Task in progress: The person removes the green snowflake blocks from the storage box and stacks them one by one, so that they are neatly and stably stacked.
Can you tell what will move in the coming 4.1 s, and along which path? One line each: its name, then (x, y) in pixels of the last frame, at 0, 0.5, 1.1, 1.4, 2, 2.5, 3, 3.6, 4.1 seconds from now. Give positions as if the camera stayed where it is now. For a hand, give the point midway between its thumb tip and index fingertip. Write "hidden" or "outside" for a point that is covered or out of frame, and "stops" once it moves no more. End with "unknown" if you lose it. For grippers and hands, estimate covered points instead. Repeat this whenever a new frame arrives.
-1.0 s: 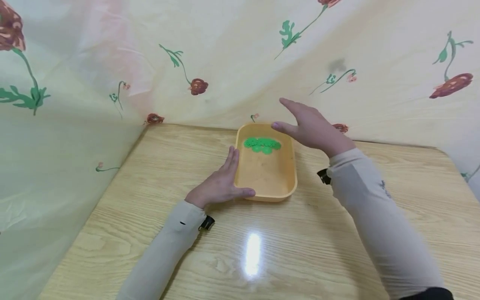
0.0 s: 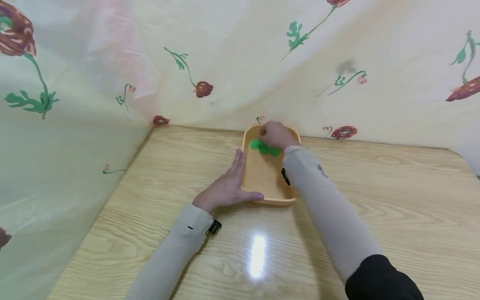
green snowflake block: (256, 144) (255, 144) (254, 141) (253, 140) (253, 140) (253, 132) (257, 127) (274, 118) (296, 134)
right hand: (268, 140) (266, 149) (264, 145) (261, 143) (260, 144) (262, 134) (266, 127) (285, 118) (307, 133)

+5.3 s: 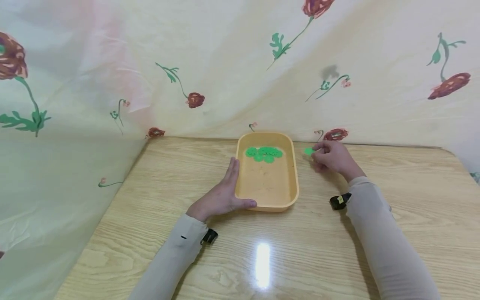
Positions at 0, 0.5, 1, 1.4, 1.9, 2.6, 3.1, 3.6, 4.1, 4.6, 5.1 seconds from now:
green snowflake block: hidden hidden hidden hidden (250, 151) (249, 151) (247, 146) (246, 146) (247, 137) (278, 120) (309, 143)
right hand: (320, 152) (323, 159) (314, 144) (284, 121) (260, 141) (259, 156) (256, 148) (255, 149) (257, 138) (288, 121) (320, 144)

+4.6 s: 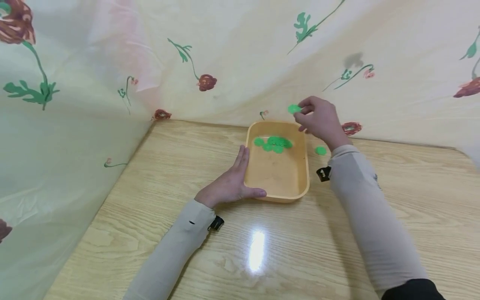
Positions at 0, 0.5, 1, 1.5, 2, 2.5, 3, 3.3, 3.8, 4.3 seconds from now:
green snowflake block: (294, 109) (322, 135) (323, 149) stops
right hand: (303, 111) (332, 137) (334, 150) (333, 149) (332, 149) (332, 149) (332, 147) (332, 134) (298, 109) (268, 119)

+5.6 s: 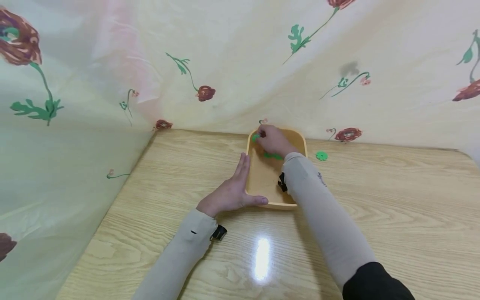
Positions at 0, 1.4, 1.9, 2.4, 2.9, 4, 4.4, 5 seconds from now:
green snowflake block: (256, 137) (301, 122) (305, 142) (304, 146) (305, 147) (321, 144) (327, 155) (322, 157)
right hand: (263, 140) (309, 122) (315, 144) (314, 146) (315, 148) (331, 146) (338, 157) (333, 159)

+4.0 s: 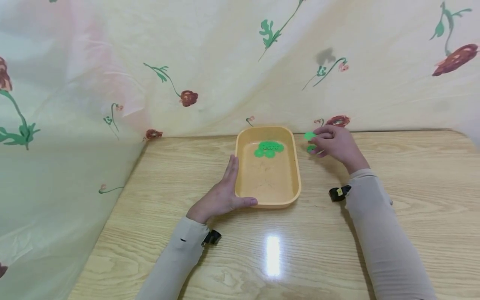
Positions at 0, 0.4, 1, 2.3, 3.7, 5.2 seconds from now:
green snowflake block: (310, 136) (317, 145) (313, 148) stops
green snowflake block: (259, 153) (259, 153) (259, 153) (259, 153) (259, 153) (249, 134)
right hand: (320, 136) (328, 146) (324, 149) (316, 124) (266, 149) (256, 130)

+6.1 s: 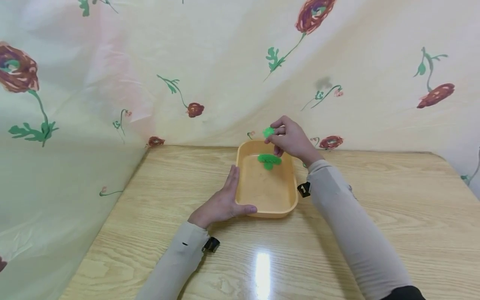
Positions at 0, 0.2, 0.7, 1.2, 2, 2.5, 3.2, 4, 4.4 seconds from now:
green snowflake block: (269, 133) (276, 132) (294, 140) (311, 155) (309, 162) (308, 165) stops
right hand: (278, 132) (286, 133) (303, 141) (320, 156) (319, 163) (319, 166) (319, 166) (295, 132) (275, 134)

